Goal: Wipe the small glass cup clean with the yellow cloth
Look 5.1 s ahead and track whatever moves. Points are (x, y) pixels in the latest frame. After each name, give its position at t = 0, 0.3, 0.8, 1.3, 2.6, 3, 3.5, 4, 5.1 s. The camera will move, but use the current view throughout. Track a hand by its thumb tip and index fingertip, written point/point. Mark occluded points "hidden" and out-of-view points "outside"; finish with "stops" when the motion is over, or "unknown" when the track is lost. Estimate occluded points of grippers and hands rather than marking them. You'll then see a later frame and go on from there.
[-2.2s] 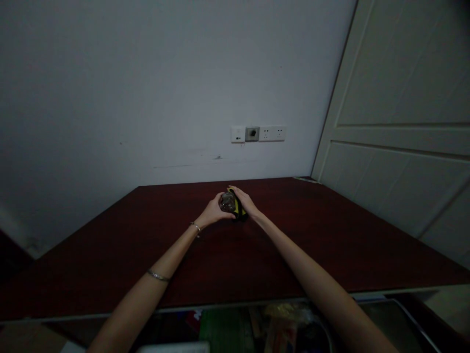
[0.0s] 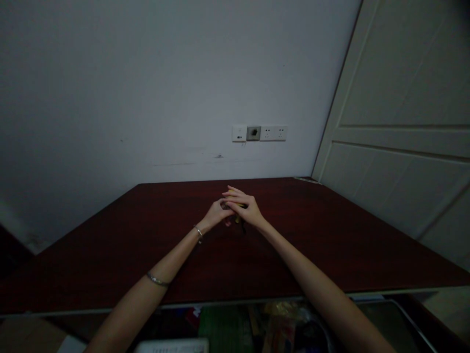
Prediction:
yellow and black cloth: (240, 217) (242, 218) (243, 211) (241, 207) (239, 207) (238, 218) (239, 210) (230, 201) (232, 206)
left hand: (238, 211)/(237, 205) (241, 215)/(236, 205) (239, 212)/(236, 205) (233, 203)/(235, 204) (216, 192)/(233, 209) (220, 194)/(241, 205) (236, 205)/(241, 203) unknown
right hand: (230, 202)/(225, 198) (232, 198)/(226, 194) (233, 197)/(227, 194) (235, 195)/(231, 186) (239, 212)/(235, 196) (239, 232)/(227, 224) (223, 222)/(210, 215) (229, 205)/(221, 195) (237, 217)/(224, 206)

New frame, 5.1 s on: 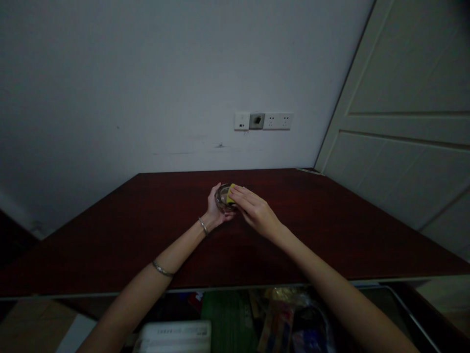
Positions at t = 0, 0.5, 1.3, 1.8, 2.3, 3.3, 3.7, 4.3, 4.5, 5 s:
small clear glass cup: (226, 198) (229, 201) (232, 202) (233, 204) (234, 207) (226, 198) stops
yellow and black cloth: (234, 196) (237, 198) (244, 208) (247, 203) (234, 203) (241, 207) (237, 208) (241, 201) (235, 203) (240, 202)
left hand: (221, 185)/(232, 199) (223, 188)/(234, 203) (230, 188)/(236, 202) (232, 188)/(235, 205) (229, 189)/(239, 202) (219, 187)/(237, 195) (222, 189)/(243, 195) (226, 194)/(236, 192) (225, 197)/(236, 199) (225, 187)/(232, 202)
right hand: (240, 208)/(227, 196) (240, 211)/(226, 200) (240, 221)/(224, 211) (242, 217)/(227, 207) (240, 210)/(227, 198) (243, 213)/(238, 199) (240, 221)/(227, 212) (225, 213)/(215, 206) (225, 208)/(214, 200) (236, 196)/(230, 185)

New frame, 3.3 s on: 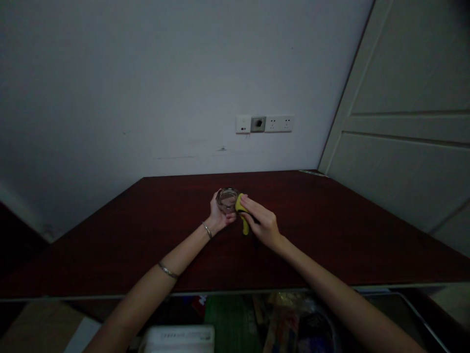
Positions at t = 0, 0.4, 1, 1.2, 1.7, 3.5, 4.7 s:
small clear glass cup: (228, 201) (230, 201) (234, 201) (233, 202) (231, 203) hidden (248, 201)
yellow and black cloth: (242, 210) (239, 211) (243, 204) (237, 206) (241, 205) (234, 202) (257, 208)
left hand: (221, 190)/(239, 198) (224, 192)/(245, 197) (228, 197)/(238, 195) (227, 200)/(238, 201) (227, 190)/(234, 205) unknown
right hand: (245, 216)/(239, 202) (242, 224)/(228, 215) (227, 216)/(217, 209) (227, 211)/(216, 203) (238, 199)/(231, 188) (234, 203)/(227, 191) (247, 190)/(243, 194)

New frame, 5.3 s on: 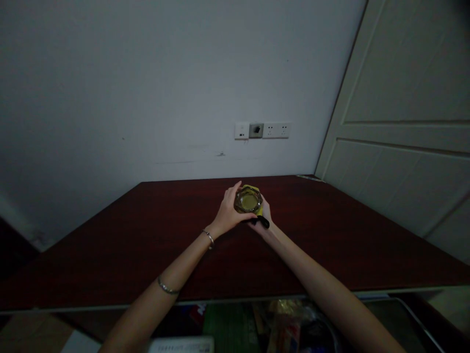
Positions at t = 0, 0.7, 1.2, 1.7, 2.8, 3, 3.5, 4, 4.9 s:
small clear glass cup: (248, 200) (248, 203) (245, 203) (246, 203) (248, 207) (245, 204) (239, 202) (244, 203) (239, 202)
yellow and black cloth: (258, 213) (254, 215) (255, 215) (257, 212) (258, 199) (256, 199) (246, 200) (253, 200) (248, 201)
left hand: (256, 217)/(241, 182) (253, 218)/(250, 188) (249, 217)/(245, 191) (252, 218)/(246, 193) (254, 222)/(248, 195) (252, 220)/(244, 190) (243, 211)/(231, 185) (249, 212)/(237, 189) (246, 212)/(236, 197)

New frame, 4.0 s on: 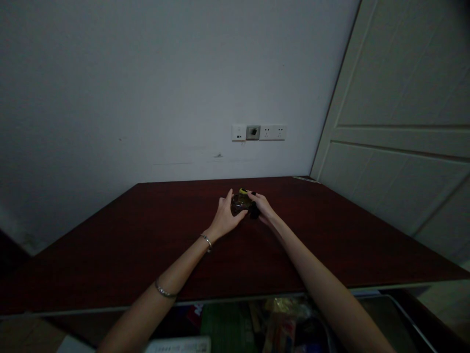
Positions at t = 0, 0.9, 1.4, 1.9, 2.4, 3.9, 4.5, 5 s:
left hand: (246, 212)/(234, 189) (243, 212)/(233, 197) (245, 213)/(238, 197) (245, 213)/(237, 200) (244, 209)/(237, 195) (246, 215)/(240, 199) (241, 209)/(236, 196) (242, 212)/(233, 197)

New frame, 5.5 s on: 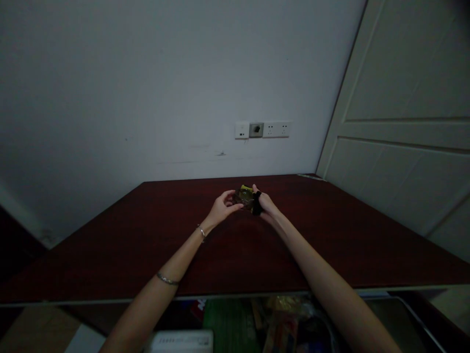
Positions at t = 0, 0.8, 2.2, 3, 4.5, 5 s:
small clear glass cup: (245, 197) (238, 199) (232, 194) (237, 197) (235, 196) (224, 186)
yellow and black cloth: (248, 199) (248, 199) (253, 192) (247, 193) (245, 194) (231, 216)
left hand: (243, 206)/(238, 193) (245, 210)/(236, 192) (239, 203)/(231, 187) (242, 207)/(237, 189) (242, 205)/(232, 185) (228, 193)/(223, 182)

